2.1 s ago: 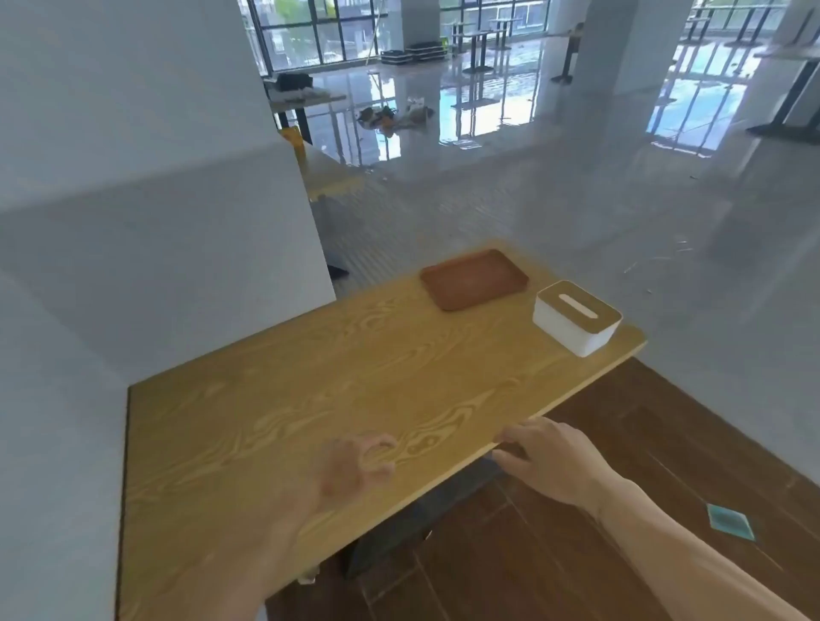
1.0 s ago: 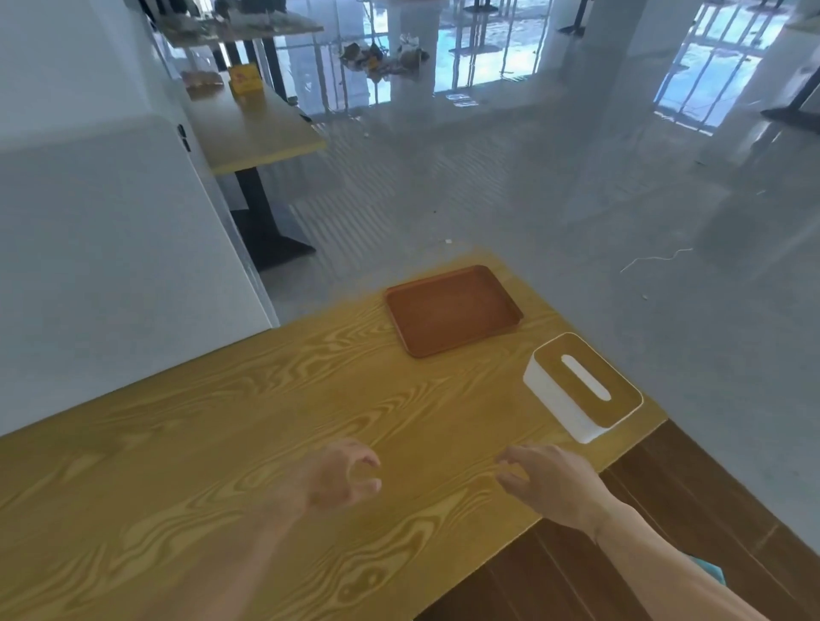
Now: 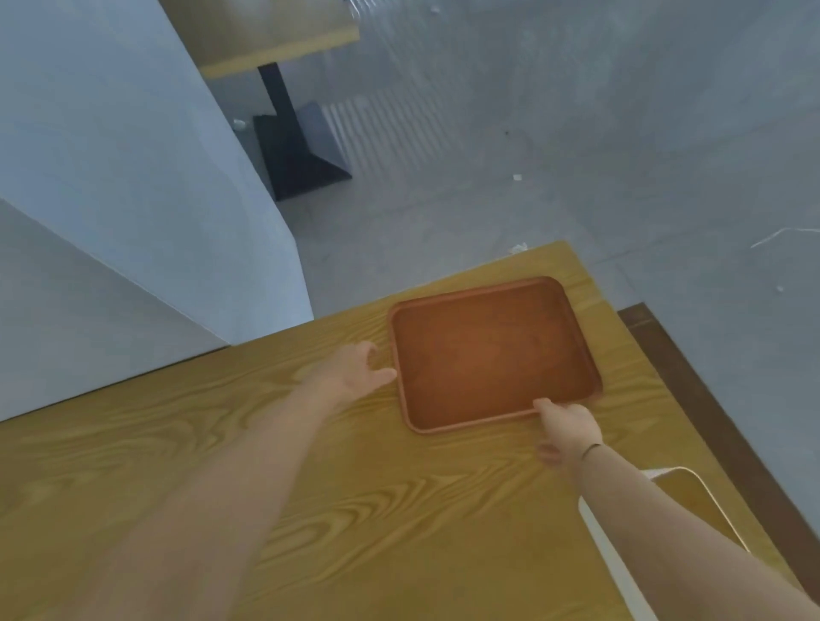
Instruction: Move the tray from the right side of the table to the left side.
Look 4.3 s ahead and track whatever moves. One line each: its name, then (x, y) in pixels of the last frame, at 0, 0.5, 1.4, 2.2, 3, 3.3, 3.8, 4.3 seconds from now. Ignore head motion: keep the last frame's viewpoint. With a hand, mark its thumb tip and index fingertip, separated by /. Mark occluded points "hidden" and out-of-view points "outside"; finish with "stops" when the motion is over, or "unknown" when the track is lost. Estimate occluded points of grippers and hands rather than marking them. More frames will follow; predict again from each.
brown wooden tray: (493, 353) (493, 354) (313, 427) outside outside outside (102, 513) (154, 479)
left hand: (397, 369)/(375, 346) (394, 354)/(388, 330) (172, 501)/(133, 469) outside outside outside outside (64, 483)/(56, 451)
right hand: (540, 405)/(544, 420) (563, 414)/(590, 405) (419, 456)/(454, 411) outside outside outside/(147, 601) (181, 569)/(229, 547) (222, 533)/(257, 520)

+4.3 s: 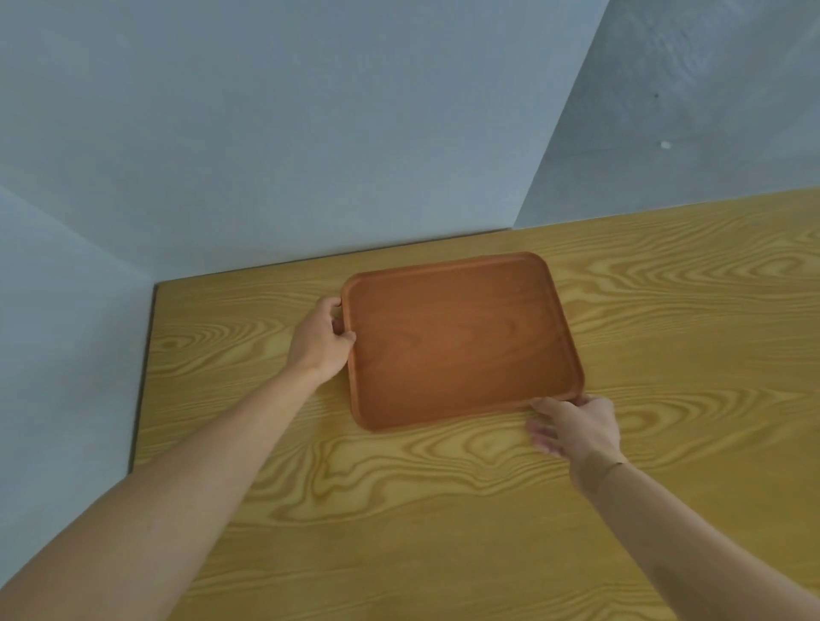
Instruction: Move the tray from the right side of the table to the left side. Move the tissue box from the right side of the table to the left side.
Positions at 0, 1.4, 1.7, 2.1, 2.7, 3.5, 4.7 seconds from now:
brown wooden tray: (461, 339) (457, 333) (459, 317) (455, 306) (449, 281) stops
left hand: (352, 331)/(340, 300) (395, 420)/(341, 360) (397, 396)/(344, 340) (396, 382)/(343, 330) (390, 389)/(337, 341) (499, 594)/(459, 478) outside
right hand: (534, 404)/(559, 401) (534, 404)/(584, 344) (534, 379)/(582, 324) (530, 362)/(576, 307) (539, 369)/(584, 314) (698, 620)/(678, 534) outside

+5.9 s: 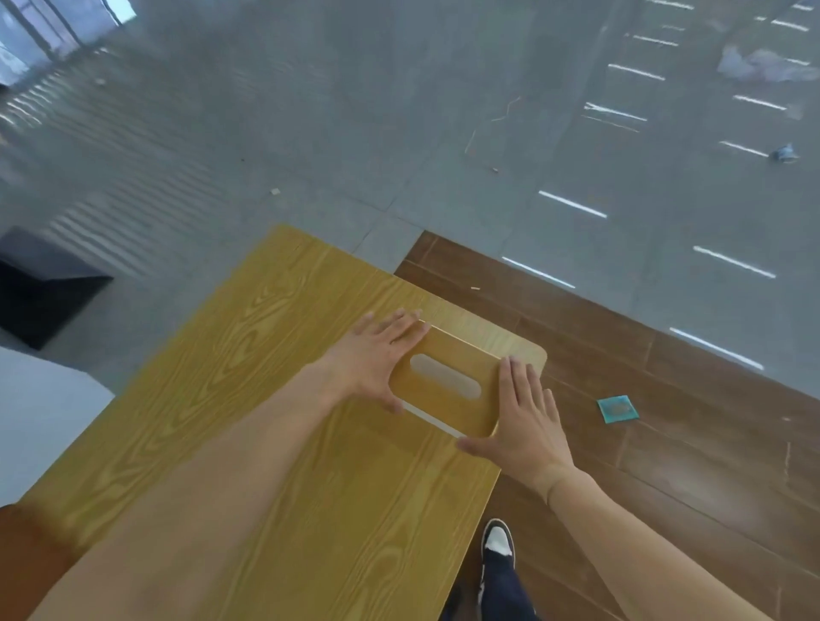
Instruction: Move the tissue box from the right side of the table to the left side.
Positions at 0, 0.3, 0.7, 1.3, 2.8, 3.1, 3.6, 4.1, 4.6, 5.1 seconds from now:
white tissue box with wooden lid: (445, 382) (446, 383) (450, 382) (457, 402) outside outside outside outside outside outside
left hand: (404, 410)/(426, 319) (409, 412)/(443, 321) (422, 418)/(441, 323) (443, 456)/(426, 338) outside outside outside outside outside outside
right hand: (453, 435)/(512, 353) (449, 435)/(504, 347) (462, 431)/(496, 336) (493, 455)/(494, 333) outside outside outside outside outside outside

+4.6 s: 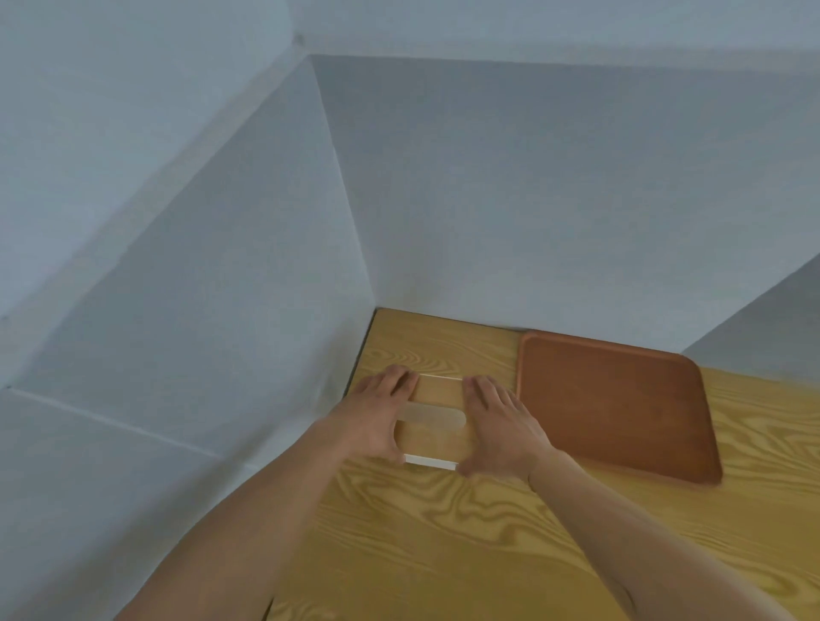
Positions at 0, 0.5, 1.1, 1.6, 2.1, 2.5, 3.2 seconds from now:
white tissue box with wooden lid: (433, 420) (423, 396) (417, 389) (410, 360) (408, 335) (407, 328) (406, 326)
left hand: (407, 458)/(414, 368) (397, 428)/(405, 347) (410, 466)/(396, 397) (398, 428)/(393, 361) (386, 404)/(392, 337) (383, 396)/(393, 331) (379, 389)/(392, 328)
right hand: (451, 463)/(466, 369) (436, 438)/(455, 351) (434, 479)/(448, 414) (432, 430)/(434, 371) (428, 396)/(428, 345) (428, 388)/(427, 338) (429, 384)/(427, 335)

